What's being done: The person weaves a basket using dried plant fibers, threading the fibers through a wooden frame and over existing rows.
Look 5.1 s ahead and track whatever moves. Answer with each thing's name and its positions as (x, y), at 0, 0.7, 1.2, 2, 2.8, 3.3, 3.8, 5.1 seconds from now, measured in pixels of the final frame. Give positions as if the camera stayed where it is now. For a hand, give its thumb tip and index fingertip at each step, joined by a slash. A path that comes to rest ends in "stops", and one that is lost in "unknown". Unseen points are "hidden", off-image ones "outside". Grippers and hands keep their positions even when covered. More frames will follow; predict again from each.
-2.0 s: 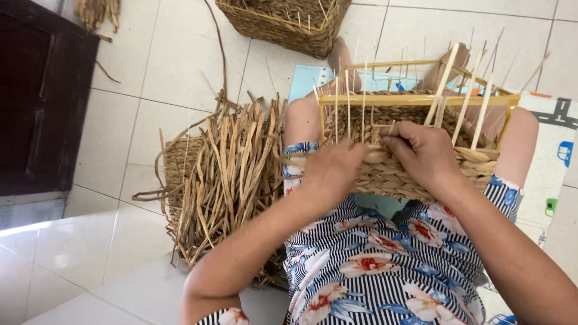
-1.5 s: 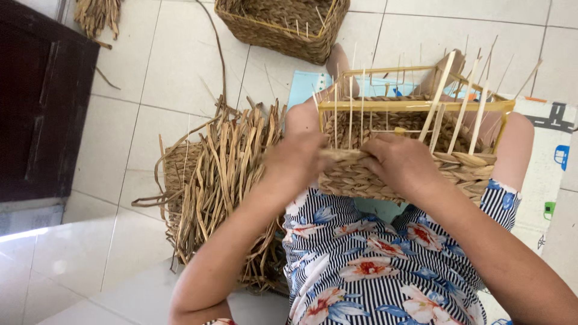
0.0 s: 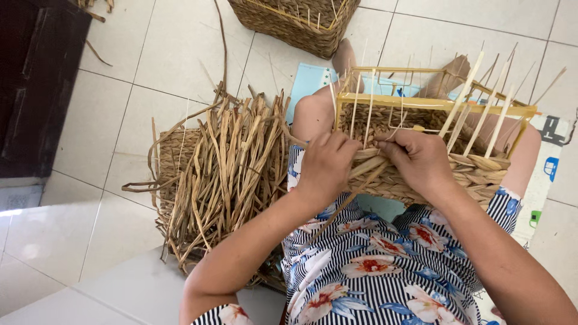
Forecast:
long pale fiber strand with thin dark tip: hidden hidden hidden (360, 170) (349, 180) (281, 147) (317, 134) hidden
thin dark brown fiber strand: (330, 219) (239, 159) (288, 108) hidden (290, 158) (304, 183) (318, 208) hidden
left hand: (353, 156)/(357, 148) (332, 150)/(348, 147) (350, 148)/(356, 138) (342, 158)/(343, 154) (341, 186)/(344, 181) (329, 157)/(319, 150) (358, 147)/(363, 142) (327, 147)/(326, 141)
right hand: (384, 147)/(380, 138) (369, 153)/(379, 141) (371, 148)/(378, 149) (370, 148)/(367, 142) (366, 146)/(366, 143) (348, 158)/(357, 146) (366, 160)/(367, 149) (357, 146)/(354, 138)

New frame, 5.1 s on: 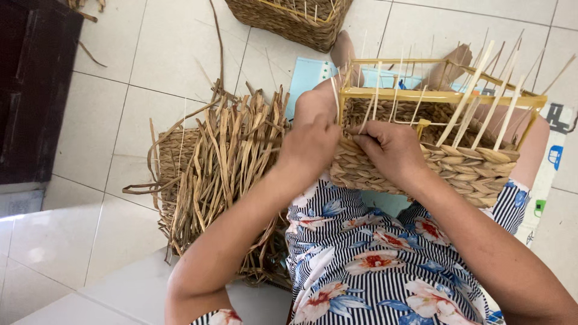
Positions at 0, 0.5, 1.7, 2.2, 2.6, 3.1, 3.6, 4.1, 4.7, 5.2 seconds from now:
long pale fiber strand with thin dark tip: hidden hidden (320, 151) (304, 150) (302, 89) (347, 90) (364, 111) (372, 169) (410, 202) (364, 242)
thin dark brown fiber strand: hidden (300, 132) (316, 126) (394, 135) (360, 223) (346, 218) (288, 208) (341, 95) (412, 148) (365, 126)
left hand: (326, 141)/(325, 135) (330, 139)/(322, 135) (298, 104)/(309, 111) (344, 163)/(341, 153) (338, 123)/(339, 120) (345, 125)/(356, 130) (343, 132)/(343, 126) (350, 151)/(353, 140) (354, 139)/(355, 133) (351, 136)/(354, 129)
right hand: (356, 139)/(353, 131) (344, 141)/(348, 136) (350, 141)/(347, 130) (356, 146)/(353, 140) (353, 172)/(347, 160) (367, 133)/(357, 123) (371, 158)/(375, 149) (413, 208)/(399, 189) (421, 206)/(415, 194) (366, 150)/(363, 149)

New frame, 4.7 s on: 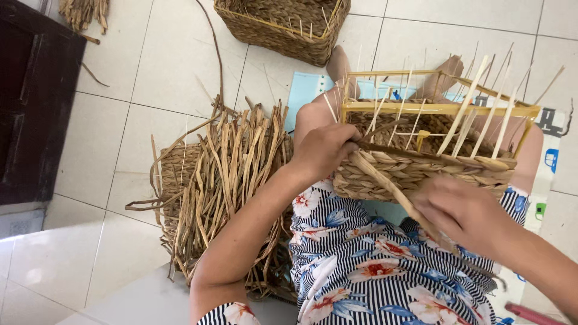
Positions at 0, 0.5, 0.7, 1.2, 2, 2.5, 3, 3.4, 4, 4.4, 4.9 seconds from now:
partly woven basket with yellow frame and upright stakes: (431, 138) (437, 140) (429, 140) (431, 144) (424, 143) (427, 143) (434, 140) (439, 140) (440, 142) stops
long pale fiber strand with thin dark tip: (411, 208) (367, 247) (364, 252) (363, 257) (372, 257) (372, 257) (372, 257) (372, 257) (372, 257) (375, 241) (451, 184)
thick dried fiber strand: hidden hidden hidden hidden (207, 112) (390, 154) (439, 158) (475, 175) (471, 168) (474, 172) (476, 201)
thin dark brown fiber strand: (411, 155) (365, 135) (388, 132) hidden hidden hidden hidden hidden hidden hidden hidden
left hand: (355, 147)/(356, 142) (352, 145)/(355, 138) (357, 144)/(355, 139) (366, 144)/(360, 145) (239, 130)/(241, 137) (295, 129)/(292, 118) (380, 151)/(380, 144) (380, 149)/(380, 146) (360, 156)/(363, 152) (376, 147)/(379, 136) (370, 150)/(367, 145)
right hand: (422, 212)/(416, 200) (366, 158)/(364, 157) (370, 166)/(362, 156) (385, 166)/(393, 162) (383, 163)/(384, 156) (429, 170)/(422, 155) (423, 168)/(430, 142) (397, 160)/(398, 148) (374, 155)/(375, 144) (382, 183)/(385, 173) (383, 158)/(376, 144)

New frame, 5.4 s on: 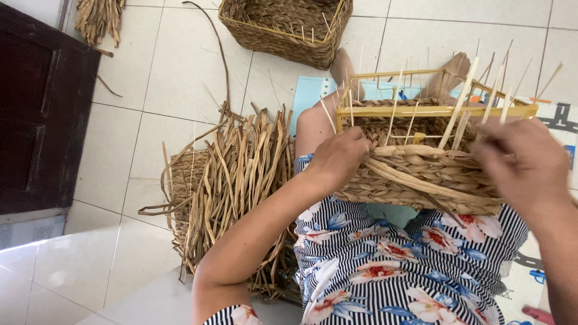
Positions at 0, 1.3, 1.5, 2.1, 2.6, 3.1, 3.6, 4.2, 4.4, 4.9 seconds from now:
long pale fiber strand with thin dark tip: (443, 153) (439, 193) (409, 188) (413, 212) (407, 174) (462, 131) (454, 160) (447, 167) (442, 167) (431, 169)
thick dried fiber strand: (438, 190) (481, 177) (472, 143) (492, 164) (497, 173) (513, 204) (443, 193) (443, 191) (498, 169) (513, 134)
left hand: (360, 154)/(365, 149) (375, 167)/(381, 158) (378, 163)/(381, 153) (382, 159)/(383, 155) (396, 157)/(396, 151) (390, 162)/(390, 159) (395, 159)/(401, 153) (406, 149)/(411, 140) (408, 152)/(407, 144) (412, 160)/(411, 155)
right hand: (474, 144)/(479, 130) (391, 161)/(387, 147) (402, 160)/(392, 162) (409, 163)/(419, 158) (419, 186)/(427, 182) (418, 164)/(411, 137) (441, 171)/(436, 158) (450, 181)/(460, 173) (441, 185)/(443, 175) (440, 178)/(442, 170)

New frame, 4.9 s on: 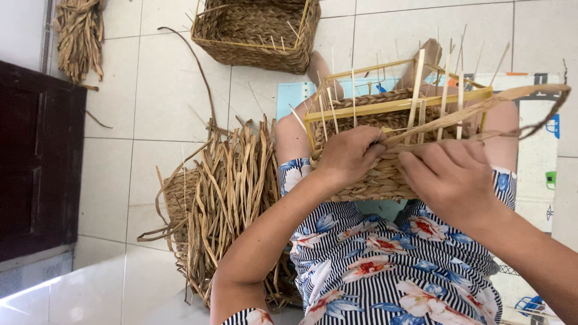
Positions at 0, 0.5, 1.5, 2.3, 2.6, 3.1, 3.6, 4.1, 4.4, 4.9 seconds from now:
partly woven basket with yellow frame and upright stakes: (398, 135) (392, 135) (384, 128) (382, 129) (382, 126) (384, 126) (382, 128) (384, 130) (386, 129) (387, 135)
long pale fiber strand with thin dark tip: (397, 156) (419, 198) (428, 187) (424, 184) (428, 188) (430, 193) (431, 192) (433, 188) (440, 190) (449, 194)
thick dried fiber strand: (465, 113) (464, 122) (313, 115) (361, 135) (399, 185) (397, 103) (390, 104) hidden hidden hidden
left hand: (382, 150)/(381, 145) (380, 154)/(381, 149) (370, 143)/(362, 144) (369, 143)/(361, 131) (367, 141)/(366, 129) (369, 141)/(368, 130) (370, 134)/(368, 136) (374, 138)/(376, 131) (383, 135)/(384, 123) (388, 136)/(390, 133)
right hand: (405, 164)/(405, 155) (400, 154)/(395, 147) (382, 132)/(352, 130) (369, 114)/(368, 115) (381, 93)/(384, 85) (406, 66)/(391, 45) (394, 60)/(394, 38) (403, 111)/(404, 117) (411, 110)/(389, 106) (445, 122)/(433, 105)

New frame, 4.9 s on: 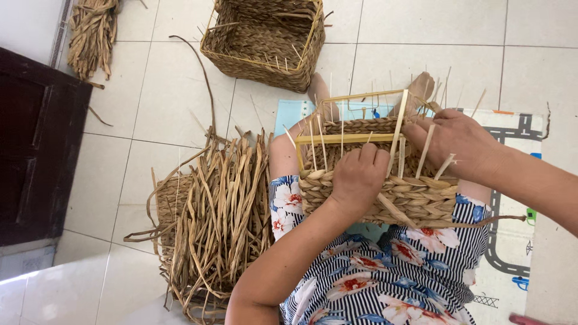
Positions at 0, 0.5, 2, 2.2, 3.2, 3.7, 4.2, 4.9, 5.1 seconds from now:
long pale fiber strand with thin dark tip: (429, 225) (423, 228) (410, 216) (414, 217) (397, 201) (369, 191) (478, 149) (461, 177) hidden
thick dried fiber strand: hidden (404, 131) (424, 177) (404, 175) (449, 210) (440, 212) (432, 214) (404, 190) (500, 180)
left hand: (378, 164)/(379, 162) (383, 162)/(379, 166) (369, 170)/(371, 165) (371, 171)/(373, 164) (383, 172)/(382, 166) (371, 171)/(373, 166) (386, 170)/(384, 168) (393, 170)/(399, 164) (404, 178)/(409, 167)
right hand: (431, 156)/(422, 139) (426, 188)/(410, 183) (430, 199)/(452, 174) (425, 189)/(422, 179) (410, 163)/(399, 167) (383, 185)/(391, 182) (471, 160)/(481, 146) (411, 209)/(420, 199) (432, 174)/(430, 168)

